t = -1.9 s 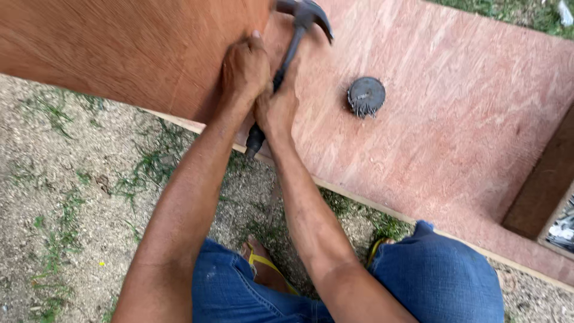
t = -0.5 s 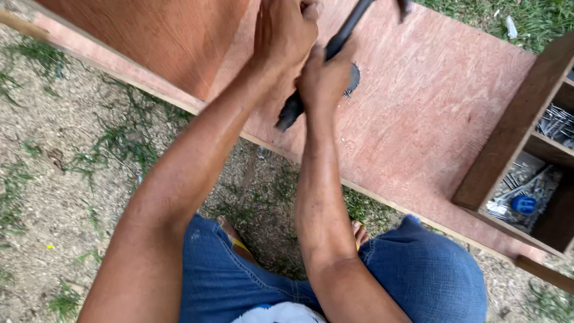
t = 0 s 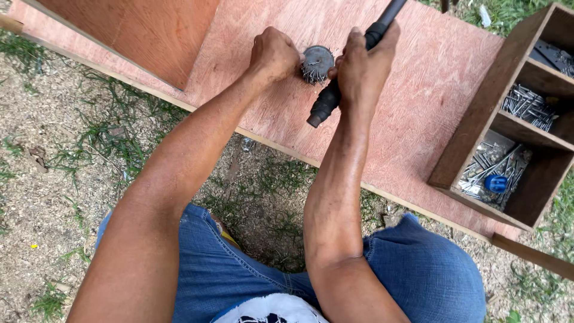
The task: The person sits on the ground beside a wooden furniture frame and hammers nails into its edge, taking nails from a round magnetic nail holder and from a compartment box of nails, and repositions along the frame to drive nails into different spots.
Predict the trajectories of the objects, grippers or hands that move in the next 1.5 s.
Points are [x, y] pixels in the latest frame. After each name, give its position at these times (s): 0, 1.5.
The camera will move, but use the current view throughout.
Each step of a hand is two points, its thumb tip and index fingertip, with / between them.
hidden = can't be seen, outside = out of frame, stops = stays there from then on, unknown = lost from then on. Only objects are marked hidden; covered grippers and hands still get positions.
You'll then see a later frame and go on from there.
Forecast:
black claw hammer: [373, 36] [220, 112]
left hand: [299, 56]/[294, 61] [155, 65]/[155, 62]
right hand: [356, 31]/[384, 14] [199, 128]/[209, 124]

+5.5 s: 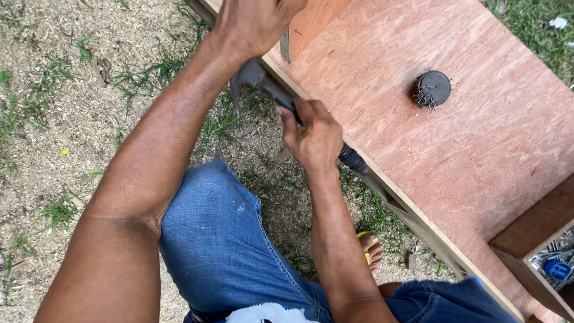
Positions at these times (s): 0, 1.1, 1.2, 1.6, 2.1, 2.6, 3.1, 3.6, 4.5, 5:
black claw hammer: [287, 103] [312, 106] [308, 96] [312, 101] [319, 114] [291, 99] [304, 104] [315, 97] [303, 106] [305, 101]
right hand: [282, 108]/[297, 97] [322, 111]/[285, 118] [320, 106]/[283, 116] [327, 112]/[288, 114] [330, 120]/[291, 116] [312, 109]/[271, 117] [320, 112]/[281, 115] [333, 100]/[293, 108] [299, 104]/[287, 108] [298, 98]/[287, 110]

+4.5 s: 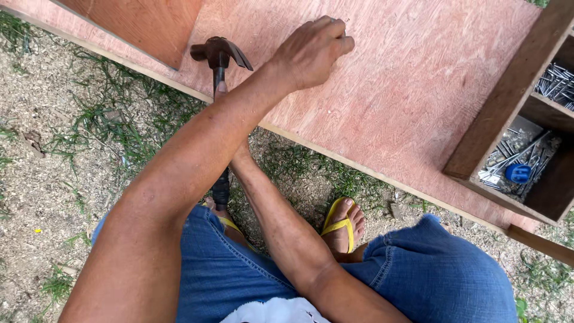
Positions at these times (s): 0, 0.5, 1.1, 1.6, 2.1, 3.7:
black claw hammer: [220, 100] [221, 95] [218, 75] [194, 85] [202, 79] [203, 78]
left hand: [330, 52]/[346, 47] [342, 38]/[356, 30] [85, 8]/outside [106, 17]/[108, 7] [98, 14]/outside [95, 6]/outside
right hand: [214, 101]/[206, 109] [211, 95]/[208, 110] [229, 76]/[201, 99] [205, 92]/[180, 114] [211, 88]/[182, 112] [212, 87]/[186, 114]

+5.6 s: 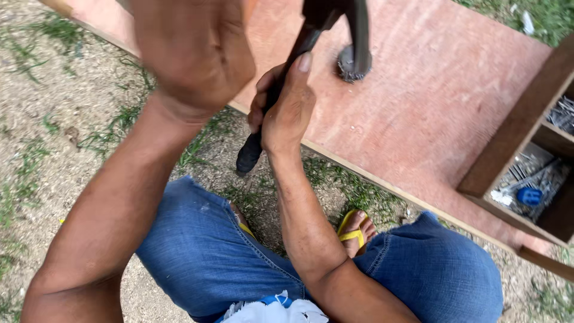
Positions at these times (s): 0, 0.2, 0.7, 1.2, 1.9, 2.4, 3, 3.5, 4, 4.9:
black claw hammer: [296, 58] [357, 57] [368, 62] [358, 62] [383, 51] hidden hidden hidden hidden hidden
right hand: [312, 64]/[269, 90] [373, 53]/[320, 78] [383, 66]/[333, 94] [367, 71]/[325, 96] [399, 48]/[348, 79] unknown

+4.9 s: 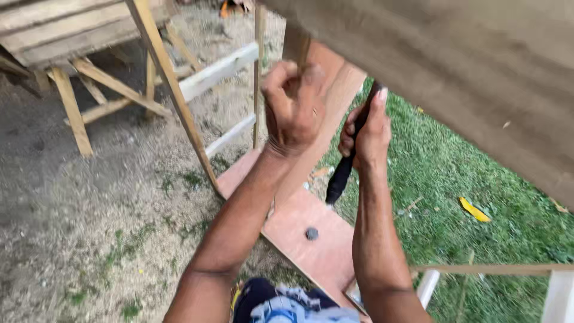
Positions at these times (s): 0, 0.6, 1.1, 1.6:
black claw hammer: [366, 109] [351, 115] [346, 127] [345, 134]
left hand: [307, 78]/[310, 64] [307, 63]/[305, 53] [307, 75]/[309, 62] [290, 75]/[301, 65]
right hand: [384, 93]/[352, 121] [364, 114]/[334, 141] [356, 132]/[328, 156] [354, 145]/[319, 160]

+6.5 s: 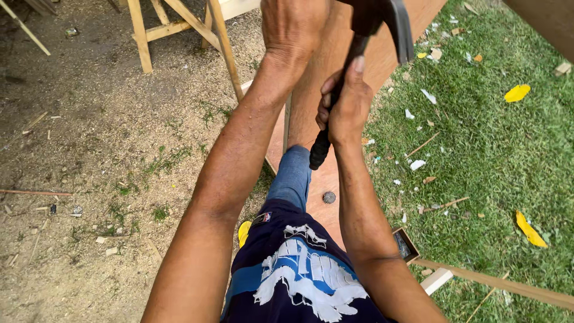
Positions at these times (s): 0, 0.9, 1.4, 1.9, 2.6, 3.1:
black claw hammer: [352, 61] [355, 37] [374, 69] [336, 36] [344, 34] [365, 60]
right hand: [366, 64]/[331, 93] [369, 57]/[331, 66] [372, 81]/[328, 75] [354, 73]/[316, 73] [349, 52]/[318, 70] [368, 75]/[330, 76]

